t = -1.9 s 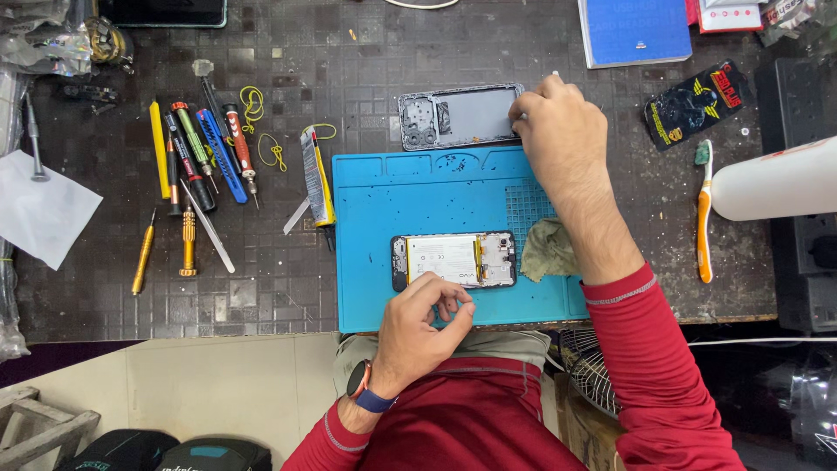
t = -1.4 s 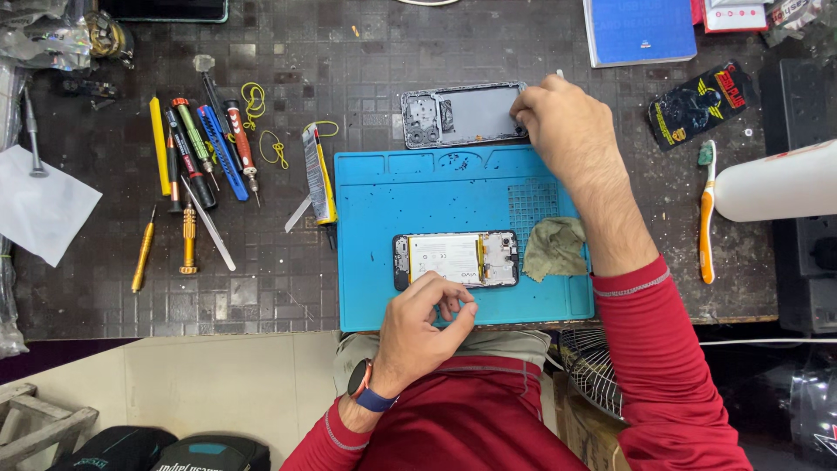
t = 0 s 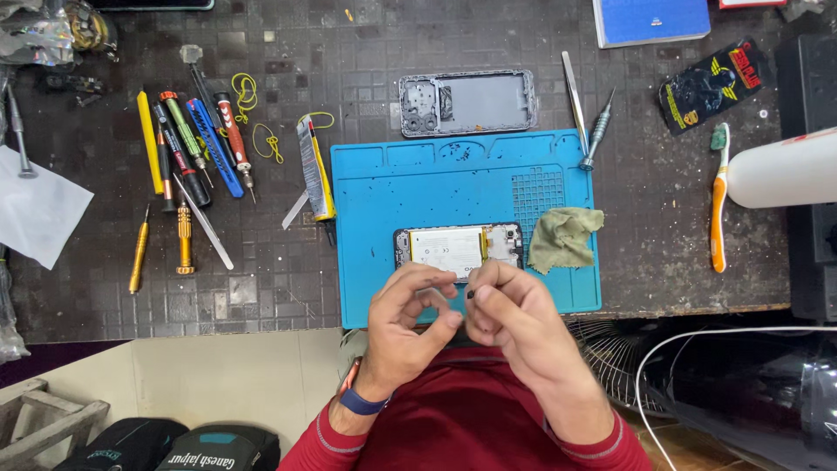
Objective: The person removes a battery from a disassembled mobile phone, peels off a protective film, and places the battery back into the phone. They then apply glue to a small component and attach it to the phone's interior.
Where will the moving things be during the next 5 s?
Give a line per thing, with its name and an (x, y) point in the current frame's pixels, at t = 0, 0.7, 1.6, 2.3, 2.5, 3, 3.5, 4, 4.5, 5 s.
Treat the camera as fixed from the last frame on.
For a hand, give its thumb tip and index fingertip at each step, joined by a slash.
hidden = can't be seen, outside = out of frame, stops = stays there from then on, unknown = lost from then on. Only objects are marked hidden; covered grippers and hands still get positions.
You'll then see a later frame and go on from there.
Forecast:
small black phone component: (471, 294) (462, 281) (474, 276) (492, 291) (487, 286) (490, 290) (485, 289) (480, 287) (475, 286) (478, 295)
green cleaning cloth: (564, 238) (564, 238) (488, 279) (495, 316) (492, 305) (487, 314) (490, 325) (606, 218) stops
left hand: (457, 312)/(452, 279) (461, 286)/(467, 281) (471, 279)/(478, 269) (486, 296)/(489, 283) (480, 287)/(486, 279) (482, 291)/(488, 279) (490, 300)/(493, 290) (471, 278)/(473, 266) (470, 288)/(471, 280) (473, 300)/(475, 290)
right hand: (481, 287)/(483, 299) (533, 274)/(543, 258) (483, 288)/(489, 275) (499, 294)/(500, 290) (499, 296)/(505, 285) (499, 291)/(498, 284) (506, 293)/(498, 296) (579, 269)/(600, 260) (481, 290)/(492, 287) (477, 291)/(492, 295)

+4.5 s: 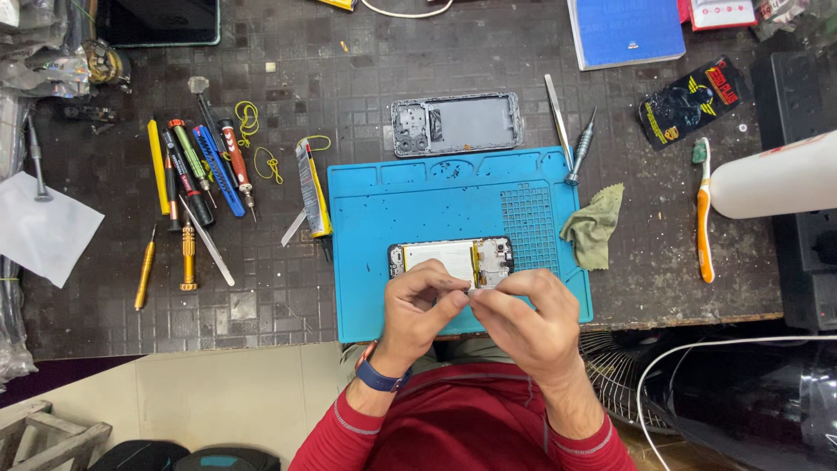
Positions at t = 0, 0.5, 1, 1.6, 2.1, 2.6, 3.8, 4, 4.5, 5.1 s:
right hand: (474, 295)/(483, 291) (471, 297)/(485, 299) (495, 260)/(502, 252) (493, 259)/(494, 242) (488, 255)/(489, 244) (489, 255)/(492, 243) (491, 250)/(490, 239) (492, 249)/(492, 238) (521, 255)/(524, 244) (525, 257)/(528, 250)

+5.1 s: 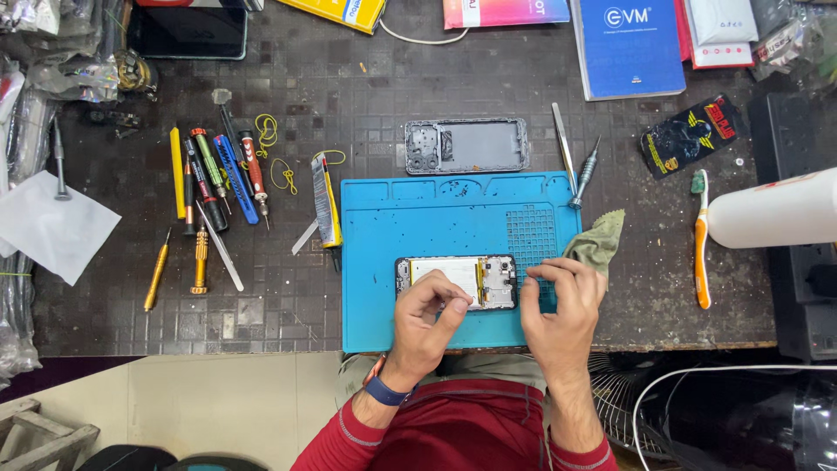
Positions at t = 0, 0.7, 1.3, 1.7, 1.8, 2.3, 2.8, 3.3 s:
yellow and white glue tube: (326, 203) (326, 203) (328, 202) (305, 176) stops
left hand: (464, 302)/(466, 303) (439, 300)/(441, 299) (348, 239)/(309, 224) (319, 211)/(286, 204) (322, 204)/(285, 195) (426, 181)/(408, 113) (426, 173)/(421, 107) (427, 151)/(421, 114)

